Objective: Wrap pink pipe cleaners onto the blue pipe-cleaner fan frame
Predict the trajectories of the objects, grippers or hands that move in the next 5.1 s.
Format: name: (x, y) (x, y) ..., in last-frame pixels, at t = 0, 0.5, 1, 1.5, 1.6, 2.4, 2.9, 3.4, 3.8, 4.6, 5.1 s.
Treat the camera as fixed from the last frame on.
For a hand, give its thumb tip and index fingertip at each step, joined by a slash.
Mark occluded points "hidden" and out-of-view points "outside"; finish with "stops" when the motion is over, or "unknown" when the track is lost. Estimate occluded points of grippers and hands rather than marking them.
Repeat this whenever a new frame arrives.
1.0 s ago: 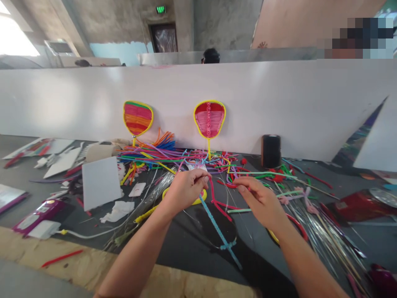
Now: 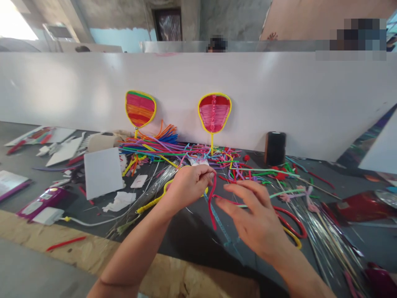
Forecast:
blue pipe-cleaner wire fan frame: (218, 223) (221, 231) (233, 256) (230, 235) (226, 230) (219, 222) (217, 222) (223, 229) (228, 254) (233, 216) (234, 199)
pink pipe cleaner: (210, 199) (240, 213) (258, 186) (235, 188) (229, 190) (217, 193) (220, 185) (259, 213) (248, 168) (233, 184) (238, 183)
left hand: (211, 174)/(217, 179) (222, 185)/(224, 193) (239, 208)/(243, 214) (224, 184)/(222, 191) (219, 178)/(218, 184) (213, 173)/(215, 178) (215, 174)/(218, 178) (224, 186)/(225, 196) (227, 198)/(230, 206) (215, 167)/(216, 173) (227, 171)/(226, 171)
right hand: (233, 205)/(217, 202) (249, 220)/(240, 219) (270, 170)/(268, 170) (236, 188)/(238, 193) (231, 199)/(234, 203) (242, 186)/(235, 181) (215, 205)/(211, 206) (271, 220)/(277, 213) (252, 154)/(252, 155) (238, 197)/(239, 201) (246, 194)/(240, 195)

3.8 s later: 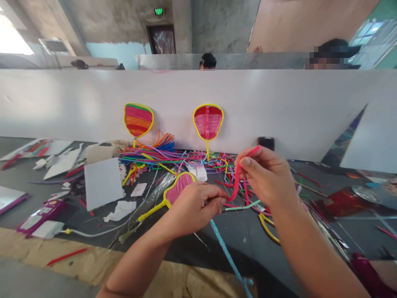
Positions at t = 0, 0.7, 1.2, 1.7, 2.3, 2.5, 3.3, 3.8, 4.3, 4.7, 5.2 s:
blue pipe-cleaner wire fan frame: (225, 248) (228, 216) (229, 201) (221, 213) (210, 193) (208, 189) (213, 205) (215, 206) (221, 213) (222, 203) (230, 216)
pink pipe cleaner: (238, 172) (228, 187) (232, 186) (222, 175) (213, 174) (212, 176) (218, 179) (222, 170) (216, 179) (227, 173) (238, 173)
left hand: (222, 199)/(225, 207) (211, 173)/(212, 178) (222, 176)/(221, 175) (210, 168)/(210, 169) (207, 167)/(207, 176) (208, 170)/(210, 176) (207, 171)/(211, 174) (211, 176)/(214, 182) (210, 170)/(214, 174) (221, 174)/(223, 179) (235, 166)/(233, 175)
right hand: (240, 160)/(240, 161) (233, 199)/(234, 203) (240, 195)/(236, 197) (253, 190)/(248, 191) (217, 187)/(214, 177) (216, 182)/(214, 180) (225, 186)/(220, 186) (226, 165)/(223, 167) (215, 189)/(217, 199) (235, 172)/(227, 163) (241, 176)/(239, 181)

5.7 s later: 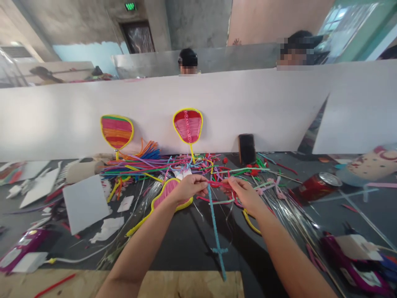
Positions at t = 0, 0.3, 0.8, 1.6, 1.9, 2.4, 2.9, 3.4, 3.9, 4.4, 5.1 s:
blue pipe-cleaner wire fan frame: (214, 222) (216, 221) (215, 205) (202, 229) (200, 230) (197, 235) (198, 236) (196, 236) (193, 239) (193, 241) (194, 243)
pink pipe cleaner: (217, 184) (216, 184) (226, 176) (206, 190) (210, 185) (213, 198) (213, 198) (209, 210) (203, 216) (206, 212) (219, 198)
left hand: (212, 184)/(209, 186) (214, 182)/(212, 186) (205, 180)/(210, 181) (192, 182)/(198, 187) (204, 188)/(208, 188) (206, 196)/(212, 198) (204, 197)/(210, 201) (207, 199)/(209, 203) (205, 202)/(207, 205) (206, 204)/(206, 206) (208, 206)/(209, 207)
right hand: (227, 178)/(222, 185) (219, 183)/(219, 188) (226, 173)/(227, 179) (210, 188)/(207, 193) (219, 186)/(213, 187) (217, 197)/(215, 195) (217, 194)/(215, 195) (211, 202)/(211, 207) (206, 213)/(207, 220) (199, 233)/(193, 230) (226, 186)/(228, 187)

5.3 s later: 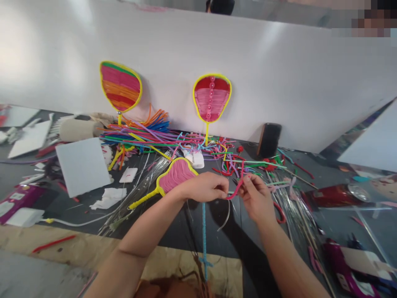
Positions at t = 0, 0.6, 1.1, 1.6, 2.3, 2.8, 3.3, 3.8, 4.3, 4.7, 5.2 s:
pink pipe cleaner: (238, 187) (221, 208) (219, 209) (217, 205) (240, 204) (241, 197) (223, 206) (219, 207) (216, 207) (240, 208) (237, 206)
left hand: (224, 196)/(224, 198) (224, 196)/(226, 200) (223, 199)/(223, 201) (218, 198)/(224, 199) (223, 197)/(223, 199) (225, 198)/(226, 202) (230, 201)/(227, 206) (227, 202)/(227, 205) (224, 198)/(226, 203) (224, 207)/(230, 204) (229, 205)/(229, 208)
right hand: (244, 178)/(245, 181) (213, 212)/(212, 218) (211, 207)/(207, 214) (216, 212)/(210, 209) (235, 204)/(232, 203) (244, 193)/(243, 192) (220, 201)/(217, 206) (237, 204)/(235, 201) (222, 209)/(216, 209) (238, 209)/(238, 209) (239, 201)/(238, 204)

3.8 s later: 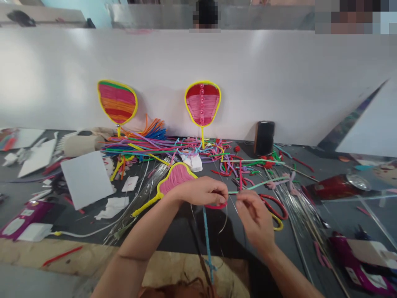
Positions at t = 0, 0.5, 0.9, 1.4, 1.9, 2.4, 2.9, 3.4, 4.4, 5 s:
pink pipe cleaner: (216, 207) (214, 208) (237, 206) (234, 204) (218, 212) (215, 212) (213, 211) (236, 206) (214, 214) (213, 214)
right hand: (234, 202)/(232, 200) (219, 209)/(213, 210) (235, 207)/(234, 208) (236, 200)/(236, 202) (215, 209)/(212, 212) (217, 217)/(209, 213) (217, 211)/(211, 208) (240, 207)/(239, 206) (217, 209)/(213, 211) (216, 216)/(208, 216)

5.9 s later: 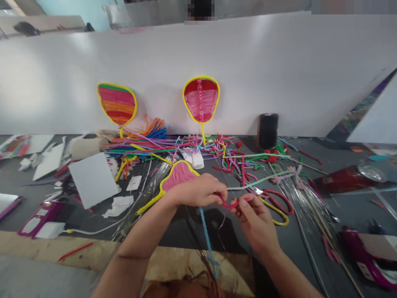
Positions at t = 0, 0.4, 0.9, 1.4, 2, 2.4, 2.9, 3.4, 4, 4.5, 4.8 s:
blue pipe-cleaner wire fan frame: (206, 233) (208, 236) (206, 236) (210, 240) (218, 240) (216, 210) (227, 224) (228, 233) (231, 248) (229, 236) (225, 232)
pink pipe cleaner: (234, 204) (222, 208) (226, 210) (225, 212) (216, 202) (220, 190) (225, 195) (226, 199) (224, 209) (220, 202) (220, 205)
left hand: (223, 202)/(223, 206) (225, 204)/(224, 209) (220, 208)/(222, 209) (224, 210)/(222, 212) (217, 197)/(217, 200) (220, 183)/(218, 184) (222, 191)/(220, 192) (222, 199)/(222, 199) (227, 203)/(227, 209) (221, 198)/(221, 200) (222, 197)/(220, 200)
right hand: (239, 199)/(241, 200) (217, 209)/(217, 211) (237, 198)/(232, 197) (232, 211)/(229, 213) (227, 195)/(223, 194) (225, 202)/(216, 198) (231, 198)/(228, 197) (232, 190)/(235, 194) (221, 208)/(220, 216) (228, 212)/(219, 211) (226, 215)/(220, 218)

